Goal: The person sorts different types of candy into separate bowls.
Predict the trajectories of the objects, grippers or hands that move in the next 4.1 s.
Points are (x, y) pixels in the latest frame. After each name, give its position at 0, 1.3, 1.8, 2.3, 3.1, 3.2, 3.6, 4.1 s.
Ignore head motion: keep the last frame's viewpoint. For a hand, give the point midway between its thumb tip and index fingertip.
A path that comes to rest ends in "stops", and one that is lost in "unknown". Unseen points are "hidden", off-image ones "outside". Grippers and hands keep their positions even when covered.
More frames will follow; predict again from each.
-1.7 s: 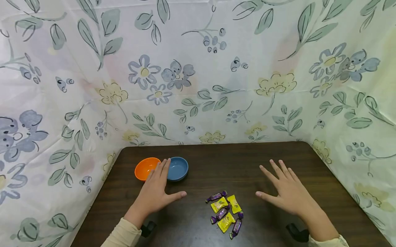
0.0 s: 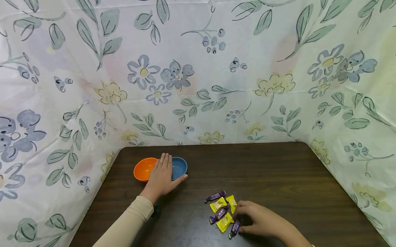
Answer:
purple wrapped candy: (235, 227) (233, 215) (214, 179) (189, 164) (177, 170) stops
right hand: (235, 228) (235, 217) (217, 184) (190, 168) (182, 167) (186, 169) (202, 182) (223, 194)

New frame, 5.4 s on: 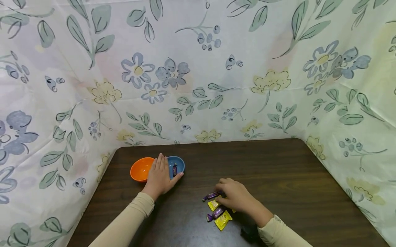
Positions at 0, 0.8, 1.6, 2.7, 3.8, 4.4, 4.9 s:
purple wrapped candy: (212, 196) (207, 193) (181, 163) (177, 168) stops
right hand: (215, 198) (206, 195) (179, 166) (195, 189) (217, 216) stops

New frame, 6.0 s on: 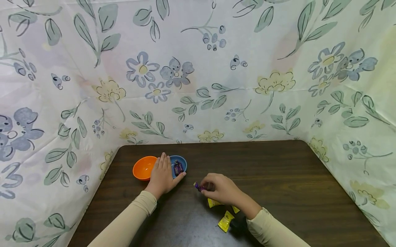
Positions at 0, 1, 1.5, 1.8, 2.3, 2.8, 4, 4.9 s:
purple wrapped candy: (202, 188) (182, 167) (182, 156) (178, 166) stops
left hand: (176, 166) (176, 167) (176, 166) (176, 166) (176, 166) (176, 166) (156, 164) unknown
right hand: (201, 192) (181, 168) (181, 159) (182, 160) (191, 166) (207, 185) (235, 204) (235, 208)

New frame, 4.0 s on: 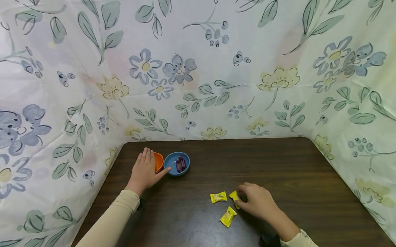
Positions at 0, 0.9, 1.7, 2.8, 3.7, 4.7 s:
yellow wrapped candy: (236, 199) (236, 198) (236, 197) (200, 172) (160, 158) (152, 167)
right hand: (237, 201) (237, 205) (235, 202) (199, 176) (159, 162) (164, 161)

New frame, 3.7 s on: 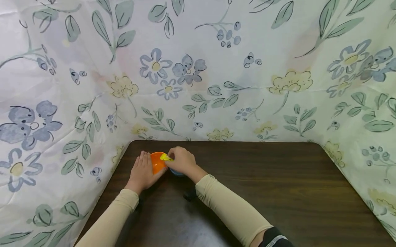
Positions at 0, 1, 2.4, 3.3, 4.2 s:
yellow wrapped candy: (166, 158) (158, 166) stops
yellow wrapped candy: (233, 222) (233, 222) (234, 221) (224, 216) (202, 192)
right hand: (166, 162) (171, 161) (232, 222) (225, 218) (202, 195)

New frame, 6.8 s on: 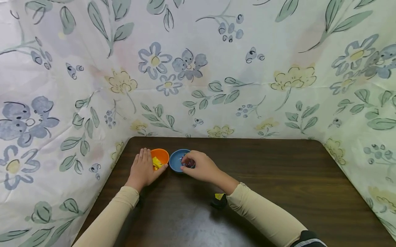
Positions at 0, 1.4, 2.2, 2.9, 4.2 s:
yellow wrapped candy: (219, 196) (223, 198) (211, 195) (181, 168) (163, 161)
right hand: (181, 168) (221, 202) (208, 200) (178, 172) (185, 161)

